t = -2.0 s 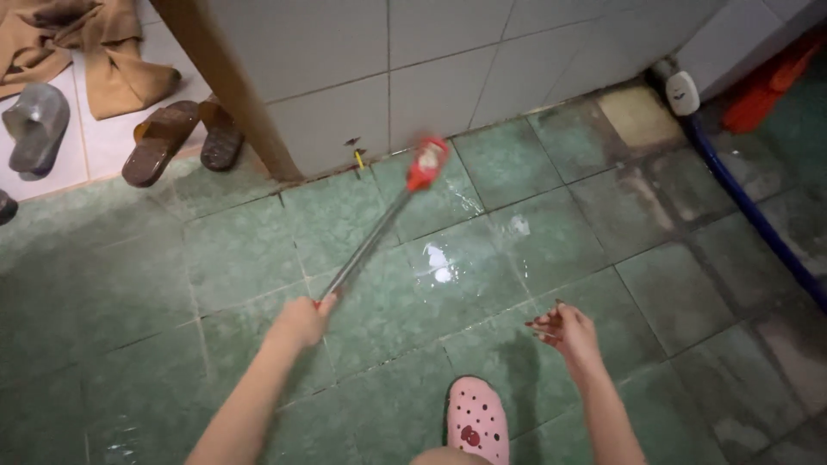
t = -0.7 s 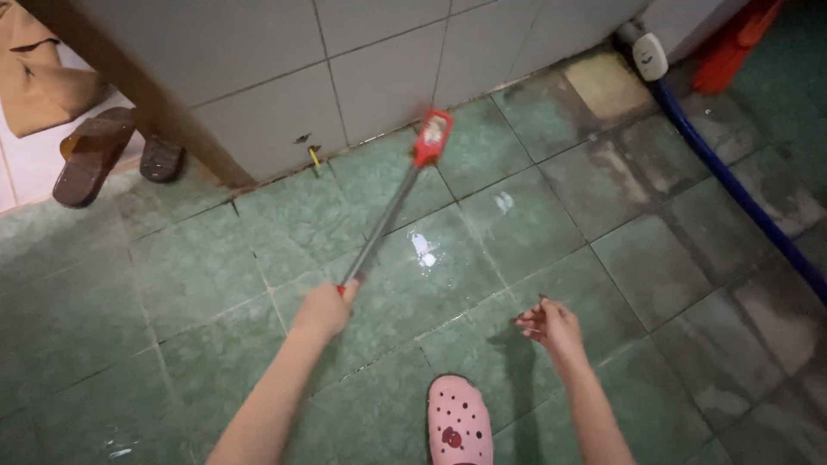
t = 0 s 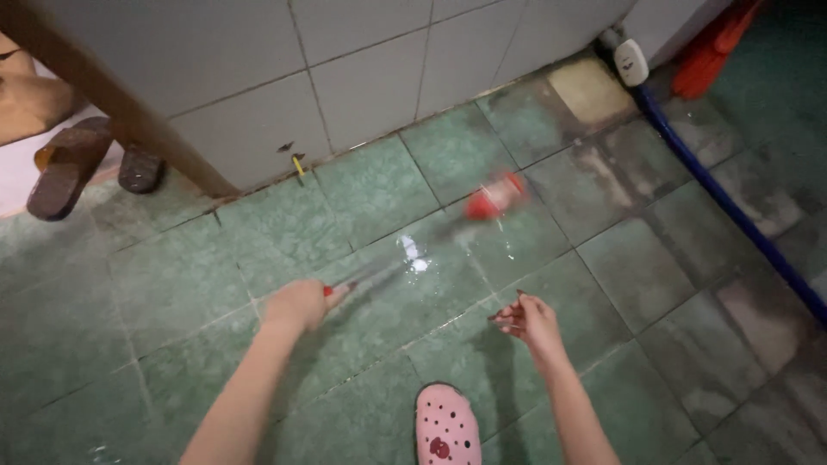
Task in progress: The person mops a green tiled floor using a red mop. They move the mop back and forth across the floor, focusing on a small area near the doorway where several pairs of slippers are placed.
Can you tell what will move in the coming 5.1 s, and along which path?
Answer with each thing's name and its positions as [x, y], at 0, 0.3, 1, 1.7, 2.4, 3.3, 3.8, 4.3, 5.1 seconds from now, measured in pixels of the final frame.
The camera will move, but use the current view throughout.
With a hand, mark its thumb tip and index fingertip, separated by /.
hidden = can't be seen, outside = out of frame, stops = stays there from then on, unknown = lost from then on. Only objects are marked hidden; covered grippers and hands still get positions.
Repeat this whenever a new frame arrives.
red mop with metal handle: [407, 253] [419, 256] [413, 200] [525, 234] [532, 211] [536, 219] [538, 222] [605, 252] [589, 250]
left hand: [349, 291]/[318, 313] [362, 287]/[325, 313] [387, 259]/[373, 288] [491, 270]/[464, 253] [407, 228]/[410, 223] [443, 197]/[455, 195] [422, 205]/[432, 198] [405, 194]/[417, 193] [399, 206]/[414, 202]
right hand: [522, 297]/[515, 306] [530, 299]/[520, 308] [550, 330]/[551, 331] [488, 266]/[483, 273] [540, 249]/[536, 274] [567, 293]/[572, 292] [571, 287]/[573, 305] [600, 299]/[592, 325] [618, 315]/[623, 341]

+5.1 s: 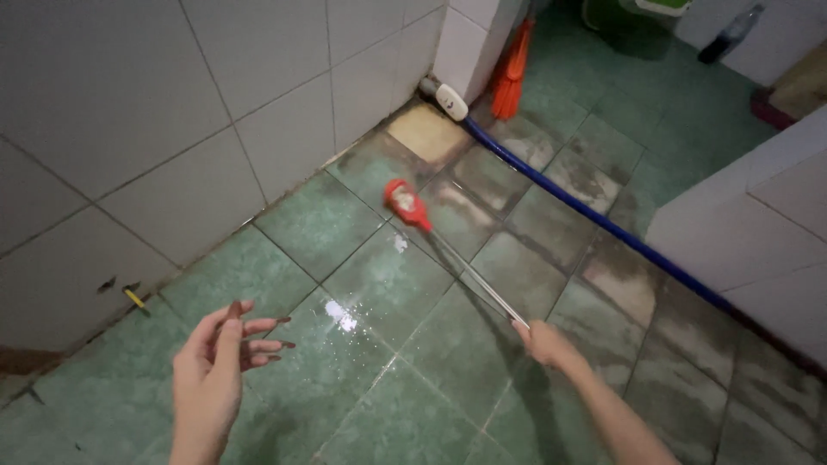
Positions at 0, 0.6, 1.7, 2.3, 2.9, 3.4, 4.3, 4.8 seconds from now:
red mop with metal handle: [472, 271] [472, 292] [472, 311] [529, 316] [511, 342] [486, 341] [520, 311] [472, 303]
left hand: [232, 319]/[253, 306] [202, 339]/[221, 331] [342, 270]/[364, 263] [376, 334]/[390, 340] [382, 344]/[400, 345] [397, 348]/[407, 349] [382, 354]/[396, 346] [358, 341]/[371, 335]
right hand: [513, 323]/[528, 344] [481, 338]/[481, 375] [514, 372]/[520, 393] [533, 356]/[531, 385] [527, 393]/[531, 417] [526, 412]/[536, 435] [540, 366]/[543, 387] [513, 356]/[523, 380]

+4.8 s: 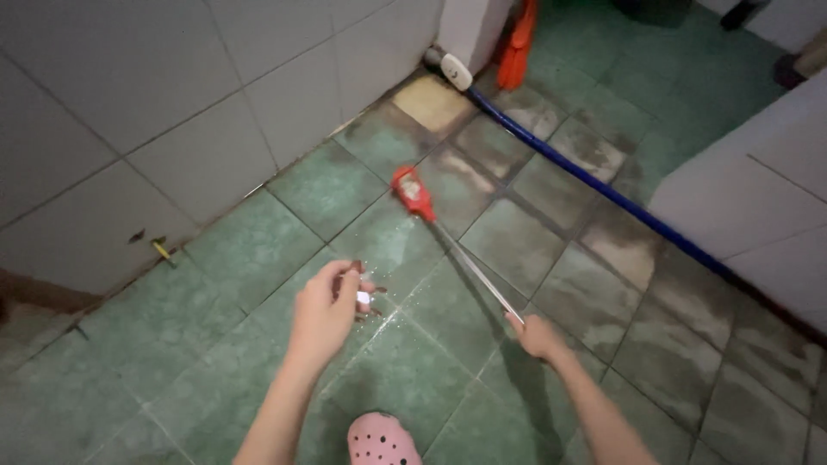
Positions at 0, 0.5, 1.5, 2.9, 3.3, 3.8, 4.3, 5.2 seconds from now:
red mop with metal handle: [472, 265] [441, 276] [435, 224] [332, 219] [252, 256] [288, 275] [246, 280] [254, 323]
left hand: [353, 274]/[365, 272] [234, 259]/[255, 250] [190, 262]/[215, 261] [336, 286]/[338, 299] [211, 339]/[190, 352] [247, 334]/[240, 363] [218, 359]/[219, 387] [193, 399]/[179, 433]
right hand: [509, 314]/[519, 338] [473, 318]/[488, 344] [446, 264]/[446, 290] [325, 276]/[330, 289] [405, 267]/[400, 277] [425, 258]/[421, 270] [432, 257]/[425, 269] [419, 267]/[414, 277]

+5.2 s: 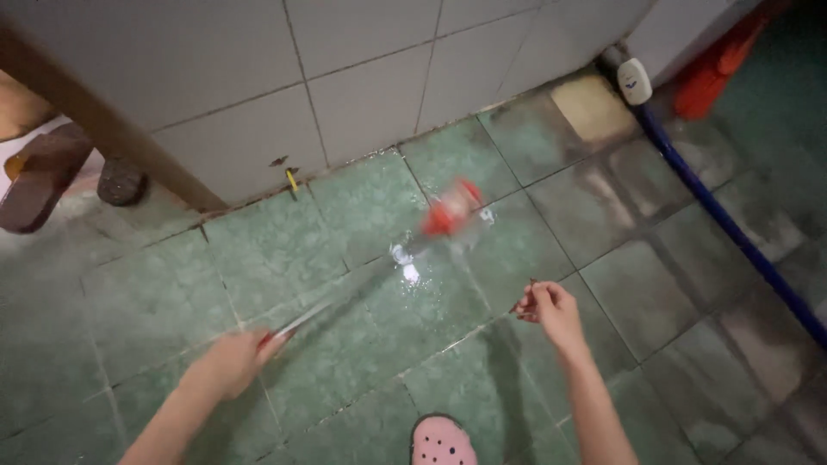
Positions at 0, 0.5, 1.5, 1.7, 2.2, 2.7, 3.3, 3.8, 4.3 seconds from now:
red mop with metal handle: [355, 283] [339, 297] [332, 256] [358, 284] [368, 318] [364, 295] [336, 262] [332, 269] [355, 299]
left hand: [287, 336]/[265, 362] [253, 348]/[242, 358] [265, 317]/[255, 339] [295, 333]/[275, 362] [283, 352]/[252, 371] [276, 347]/[263, 367] [294, 343]/[279, 373] [287, 340]/[268, 379] [285, 342]/[242, 378]

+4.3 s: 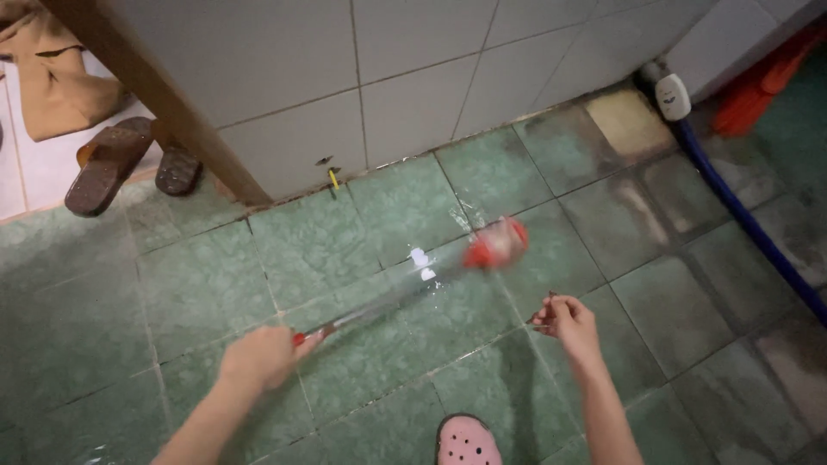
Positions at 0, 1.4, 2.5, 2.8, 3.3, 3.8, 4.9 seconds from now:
red mop with metal handle: [390, 297] [392, 291] [467, 261] [464, 282] [399, 262] [332, 271] [323, 326]
left hand: [324, 334]/[281, 366] [319, 331]/[279, 354] [425, 328]/[411, 354] [405, 318]/[374, 348] [341, 316]/[311, 342] [280, 343]/[261, 383] [244, 384]/[215, 419]
right hand: [555, 300]/[544, 305] [561, 301]/[553, 304] [566, 303]/[558, 306] [563, 302]/[553, 306] [563, 304]/[554, 307] [545, 311]/[535, 318] [490, 214]/[484, 227]

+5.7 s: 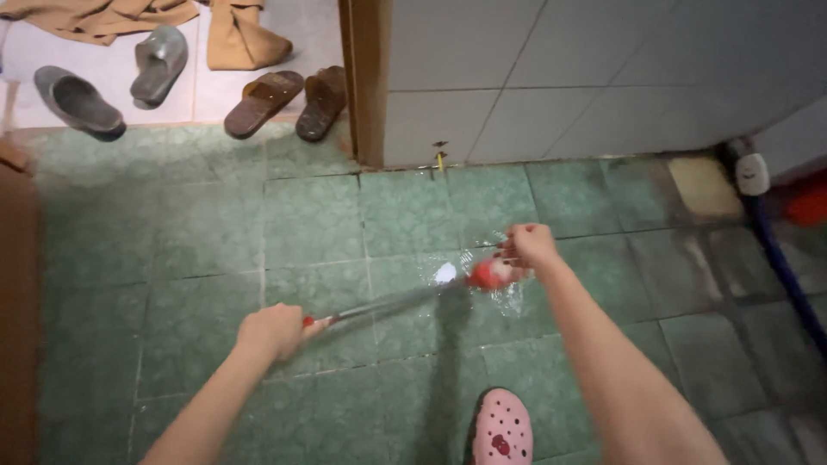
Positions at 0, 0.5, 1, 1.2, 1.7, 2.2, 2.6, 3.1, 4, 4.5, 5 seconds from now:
red mop with metal handle: [401, 298] [355, 271] [324, 266] [340, 307] [316, 291] [279, 260] [268, 274] [104, 316] [220, 298] [209, 298] [183, 300]
left hand: [328, 322]/[292, 342] [291, 316]/[261, 348] [264, 323]/[233, 352] [250, 335]/[213, 359] [234, 336]/[197, 371] [220, 327]/[197, 363] [202, 350]/[182, 383] [149, 380]/[157, 394] [189, 382]/[187, 402] [194, 385]/[199, 403] [185, 379]/[192, 392]
right hand: [507, 231]/[503, 234] [513, 236]/[509, 240] [506, 235]/[503, 239] [503, 237]/[502, 239] [506, 232]/[504, 236] [483, 185]/[478, 190] [473, 187]/[462, 202] [435, 218]/[431, 231] [448, 228]/[441, 244] [458, 229]/[453, 246] [462, 230]/[461, 243]

